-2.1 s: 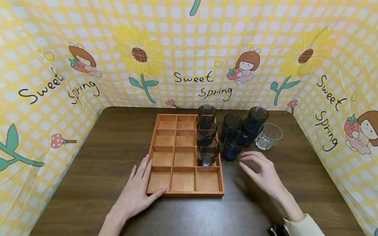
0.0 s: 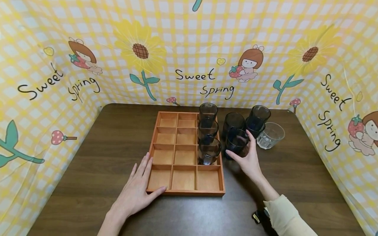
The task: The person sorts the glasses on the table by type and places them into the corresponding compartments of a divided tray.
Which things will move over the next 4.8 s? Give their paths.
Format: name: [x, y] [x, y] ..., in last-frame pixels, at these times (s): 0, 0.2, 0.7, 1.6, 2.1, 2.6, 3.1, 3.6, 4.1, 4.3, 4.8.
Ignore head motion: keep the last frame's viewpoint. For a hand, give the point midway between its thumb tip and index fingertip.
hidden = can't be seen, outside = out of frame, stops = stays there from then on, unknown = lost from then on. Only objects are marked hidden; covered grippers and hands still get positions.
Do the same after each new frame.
dark smoky glass tumbler: [236, 143] [236, 143] [236, 143] [240, 151] [234, 159] [226, 164] [221, 169] [217, 173] stops
right hand: [230, 140] [229, 139] [228, 139] [236, 142] [230, 149] [222, 154] [212, 165] [207, 170] stops

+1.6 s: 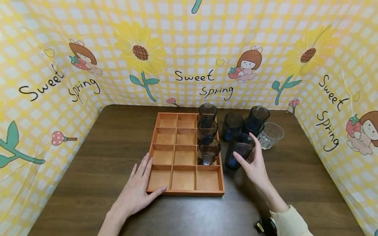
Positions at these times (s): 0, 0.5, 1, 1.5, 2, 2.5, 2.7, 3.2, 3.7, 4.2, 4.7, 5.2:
dark smoky glass tumbler: [239, 151] [233, 159] [226, 164] [220, 169] [216, 173] stops
right hand: [235, 143] [229, 149] [222, 155] [211, 165] [207, 170] [206, 172] [205, 173] [205, 172] [205, 171] [211, 165] [223, 144] [228, 125]

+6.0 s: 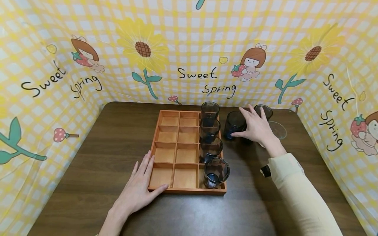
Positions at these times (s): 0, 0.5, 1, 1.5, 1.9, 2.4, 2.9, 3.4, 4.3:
dark smoky glass tumbler: [235, 125] [235, 125] [237, 120] [238, 115] [237, 109] [229, 103] [215, 98] [202, 100] [193, 109]
right hand: [229, 121] [227, 123] [230, 119] [234, 107] [237, 101] [227, 94] [213, 90] [199, 92] [187, 104]

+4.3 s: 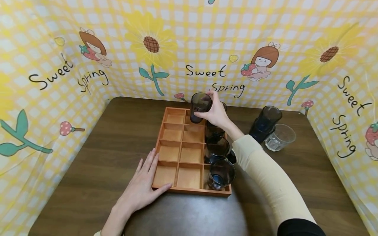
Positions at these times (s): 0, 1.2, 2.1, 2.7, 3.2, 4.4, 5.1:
right hand: [194, 103] [189, 110] [190, 105] [190, 105] [190, 105] [251, 114] [254, 126]

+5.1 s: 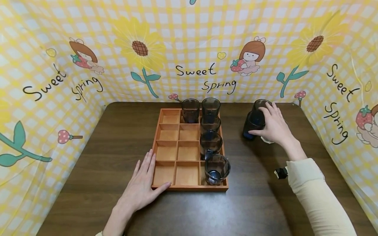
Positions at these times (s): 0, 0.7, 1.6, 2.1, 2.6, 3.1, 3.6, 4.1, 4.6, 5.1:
dark smoky glass tumbler: [253, 125] [252, 124] [252, 124] [252, 124] [250, 123] [244, 124] [244, 124] [245, 124] [245, 124] [246, 115]
right hand: [247, 120] [246, 118] [247, 120] [246, 120] [245, 120] [239, 119] [239, 118] [238, 122] [238, 121] [241, 112]

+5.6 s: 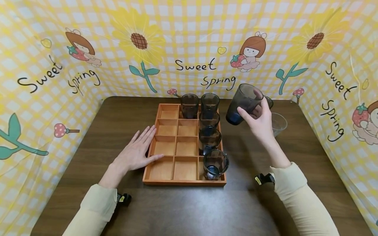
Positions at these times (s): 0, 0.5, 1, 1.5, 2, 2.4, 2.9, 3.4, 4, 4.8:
dark smoky glass tumbler: [243, 104] [225, 103] [203, 102] [192, 107] [190, 115] [189, 119] [189, 121] stops
right hand: [239, 99] [222, 94] [198, 96] [186, 103] [183, 115] [183, 116] [183, 119] [182, 120] [181, 119] [202, 100]

